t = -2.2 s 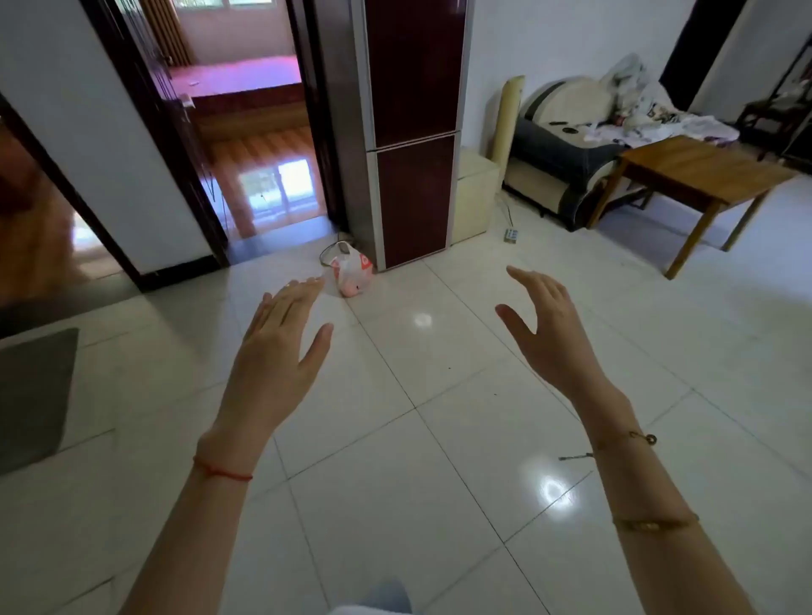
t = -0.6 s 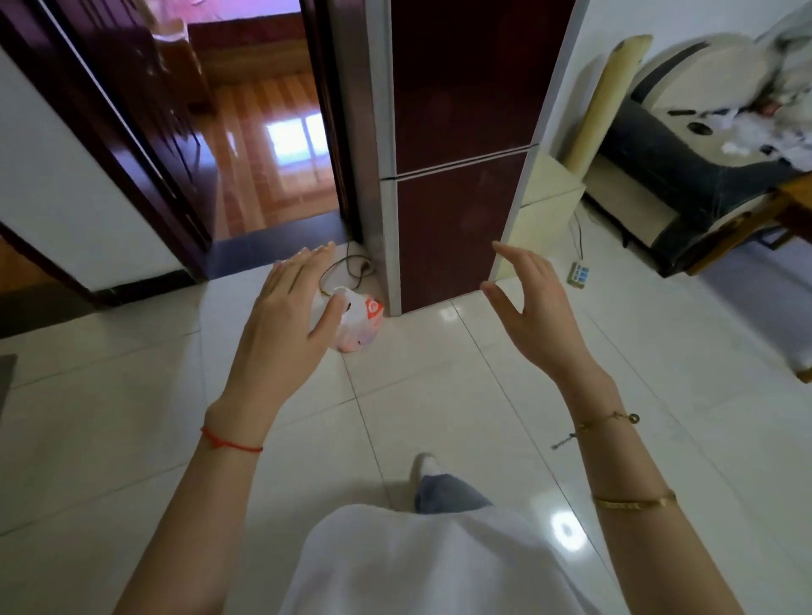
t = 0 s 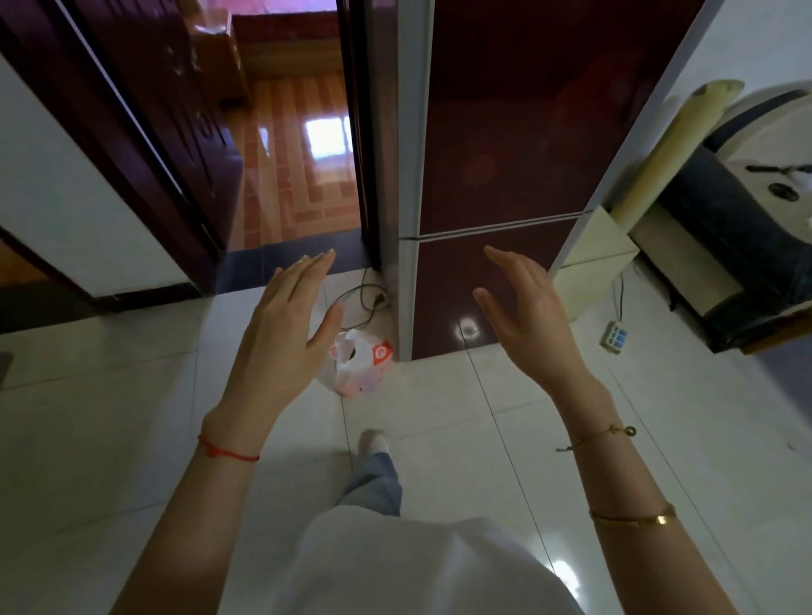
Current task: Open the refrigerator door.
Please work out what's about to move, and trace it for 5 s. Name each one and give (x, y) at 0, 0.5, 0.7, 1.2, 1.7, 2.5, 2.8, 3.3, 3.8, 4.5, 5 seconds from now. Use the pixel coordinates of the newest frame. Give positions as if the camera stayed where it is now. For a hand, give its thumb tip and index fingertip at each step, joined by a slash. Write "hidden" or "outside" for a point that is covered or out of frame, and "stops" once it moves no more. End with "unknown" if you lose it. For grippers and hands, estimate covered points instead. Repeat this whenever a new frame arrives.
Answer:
maroon upper refrigerator door: (533, 112) (533, 112) (533, 112) (533, 112) (581, 6) (604, 22) (609, 44) (606, 75) (627, 93) (743, 105) (781, 94)
left hand: (338, 305)/(326, 256) (344, 188)/(338, 149) (359, 174)/(355, 138) (400, 130)/(387, 100) (417, 106)/(404, 97) (423, 123)/(422, 114) (434, 129)/(433, 103) (490, 126)/(476, 55) (541, 142)/(550, 70) (698, 181)/(728, 127) outside
right hand: (479, 288)/(490, 250) (441, 187)/(454, 157) (435, 166)/(448, 138) (425, 74)/(431, 34) (403, 13)/outside (418, 19)/outside (444, 49)/outside (489, 85)/(515, 0) (574, 121)/(635, 33) outside outside

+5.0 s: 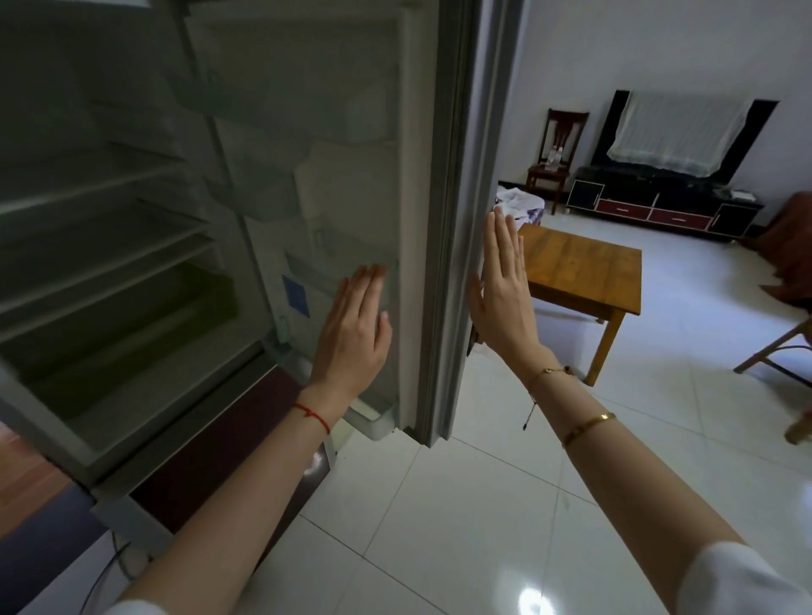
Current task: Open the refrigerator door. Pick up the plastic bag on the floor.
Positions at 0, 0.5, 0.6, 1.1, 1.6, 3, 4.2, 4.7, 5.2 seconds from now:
maroon upper refrigerator door: (349, 216) (357, 193) (359, 188) (360, 173) (341, 168) (332, 178) (315, 309) stops
left hand: (383, 310)/(376, 269) (435, 273)/(435, 238) (442, 262)/(441, 230) (460, 235)/(462, 210) (468, 216)/(465, 194) (465, 209)/(452, 183) (261, 472)/(206, 457) outside outside
right hand: (482, 268)/(498, 219) (511, 225)/(528, 185) (515, 220)/(529, 178) (518, 200)/(523, 154) (504, 181)/(505, 141) (488, 162)/(487, 139) (311, 359)/(284, 333) (216, 459)/(184, 437) (111, 520)/(85, 510)

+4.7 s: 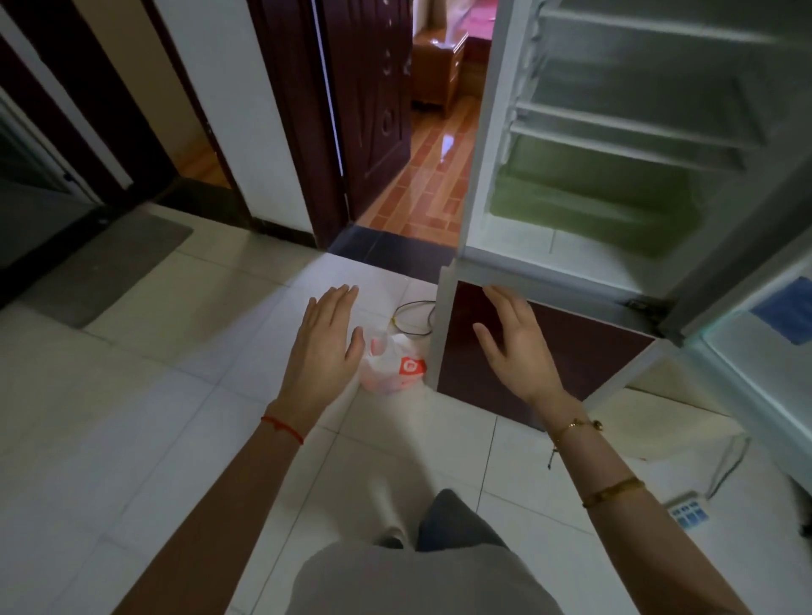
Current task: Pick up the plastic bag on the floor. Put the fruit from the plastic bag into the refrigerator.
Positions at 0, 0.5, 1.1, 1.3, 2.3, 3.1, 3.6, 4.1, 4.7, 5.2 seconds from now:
white plastic bag with red print: (392, 363) (392, 363) (392, 363) (392, 363) (391, 343) (360, 320) (381, 326) (419, 370) (486, 355) (533, 359)
yellow apple: hidden hidden hidden hidden hidden (332, 261) (342, 256) (404, 290) (499, 293) (548, 298)
small yellow-orange oval fruit: hidden hidden hidden hidden hidden (363, 269) (381, 280) (445, 296) (543, 321) (564, 302)
green bell pepper: hidden hidden hidden hidden (385, 319) (347, 266) (362, 272) (424, 289) (517, 314) (564, 313)
round orange: hidden hidden hidden hidden hidden hidden hidden (393, 286) (494, 322) hidden
left hand: (355, 326)/(350, 288) (343, 292)/(336, 269) (356, 296)/(352, 286) (365, 310)/(360, 306) (372, 313)/(377, 317) (327, 232)/(337, 240) (343, 219)/(351, 224) (416, 243)/(437, 223) (495, 258)/(507, 226) (535, 254)/(551, 227)
right hand: (480, 323)/(488, 288) (429, 284)/(432, 266) (403, 290)/(403, 280) (400, 304)/(399, 295) (397, 318)/(396, 314) (387, 270)/(384, 264) (391, 283)/(389, 286) (441, 324)/(439, 323) (489, 368)/(493, 358) (520, 341)/(519, 336)

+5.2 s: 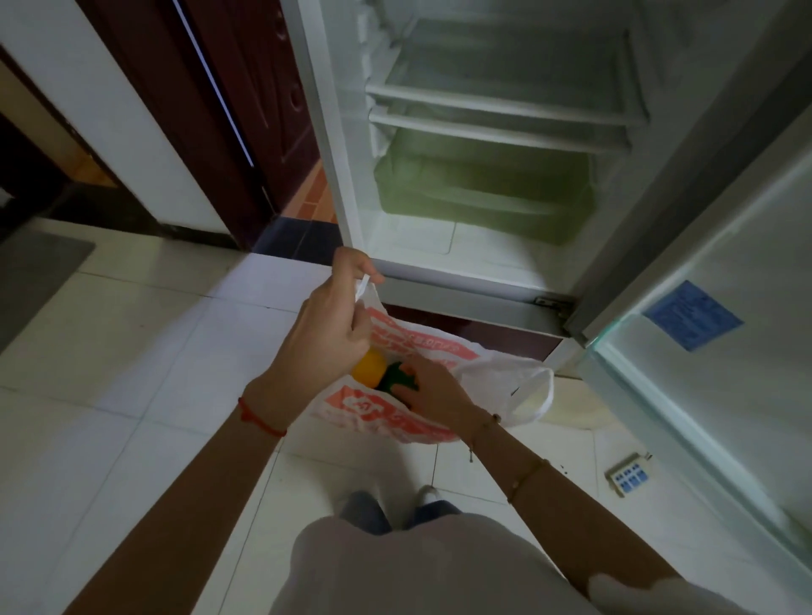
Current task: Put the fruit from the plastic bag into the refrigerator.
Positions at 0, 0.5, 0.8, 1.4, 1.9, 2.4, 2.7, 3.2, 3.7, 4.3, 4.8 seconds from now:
white plastic bag with red print: (425, 387) (426, 358) (415, 329) (390, 276) (408, 227) (402, 195) (411, 184) (425, 201) (431, 226) (421, 232) (422, 238)
yellow apple: (369, 368) (384, 355) (387, 328) (394, 262) outside outside outside stops
small yellow-orange oval fruit: (390, 372) (408, 348) (420, 332) (427, 287) (432, 253) (440, 229) (442, 220) (445, 222) hidden hidden (458, 289)
green bell pepper: (397, 379) hidden hidden hidden (409, 233) (417, 210) (418, 202) (420, 207) (418, 220) (415, 237) (412, 241)
left hand: (361, 304)/(372, 269) (377, 277)/(388, 245) (382, 239)/(384, 210) (361, 161)/(372, 139) (383, 105)/(394, 79) (382, 74)/(395, 49) (374, 64)/(389, 40) (390, 64)/(390, 41) (406, 73)/(391, 74) (395, 91)/(383, 105) (396, 126)/(392, 123)
right hand: (392, 384)/(394, 374) (367, 361)/(381, 346) unknown

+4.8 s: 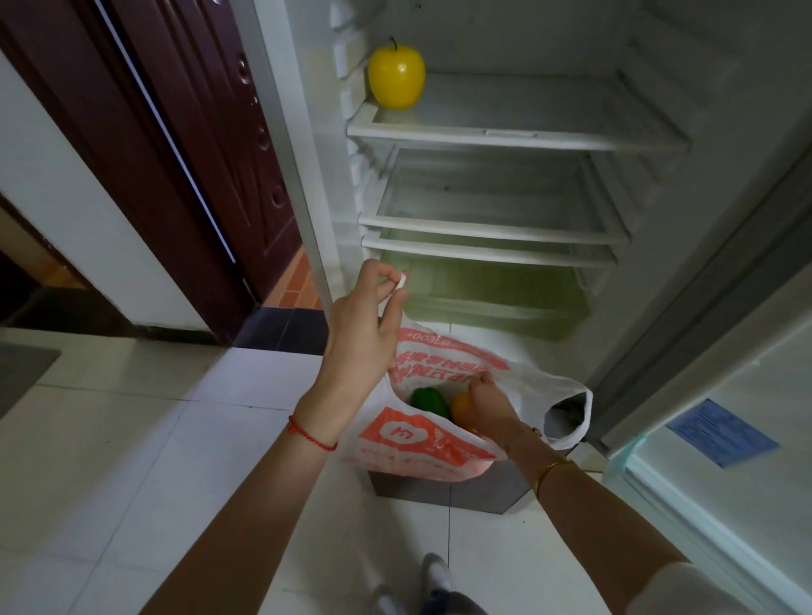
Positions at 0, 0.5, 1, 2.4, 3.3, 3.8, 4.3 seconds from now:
white plastic bag with red print: (444, 406) (436, 401) (447, 353) (432, 316) (447, 364) (440, 369) (443, 350)
small yellow-orange oval fruit: (466, 408) (448, 351) (482, 192) (399, 178) stops
green bell pepper: (430, 403) (441, 377) (451, 351) (434, 310) (429, 376) (431, 344) (477, 168)
left hand: (403, 286)/(398, 282) (403, 260)/(402, 258) (407, 201)/(406, 200) (392, 196)/(394, 196) (404, 265)/(401, 263) (385, 239)/(385, 240) (403, 202)/(405, 202)
right hand: (461, 399)/(472, 377) (465, 338)/(461, 337) (513, 188)/(499, 176) (422, 198)/(443, 185) (417, 385)/(425, 373) (425, 344)/(441, 320) (470, 157)/(504, 129)

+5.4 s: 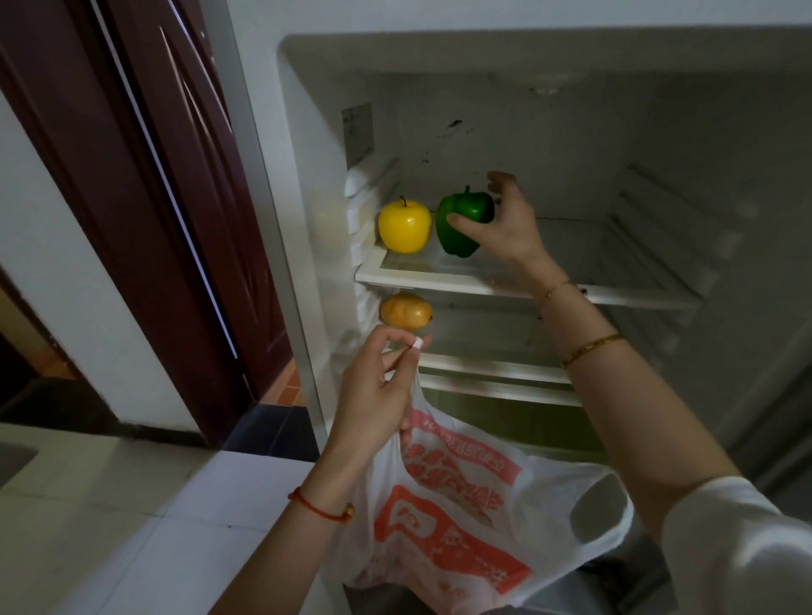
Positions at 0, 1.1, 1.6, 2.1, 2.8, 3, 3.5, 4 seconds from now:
white plastic bag with red print: (463, 514) (452, 608) outside outside (442, 601) (455, 581) (466, 507) (465, 501)
round orange: hidden hidden hidden (373, 511) (435, 477) (486, 401) (539, 222) (522, 239)
left hand: (411, 347)/(412, 351) (387, 452)/(392, 448) (369, 491)/(376, 494) (381, 470)/(381, 476) (415, 393)/(418, 397) (432, 381)/(437, 386) (440, 325)/(439, 328) (429, 338)/(430, 342)
right hand: (449, 218)/(489, 177) (368, 535)/(369, 542) unknown

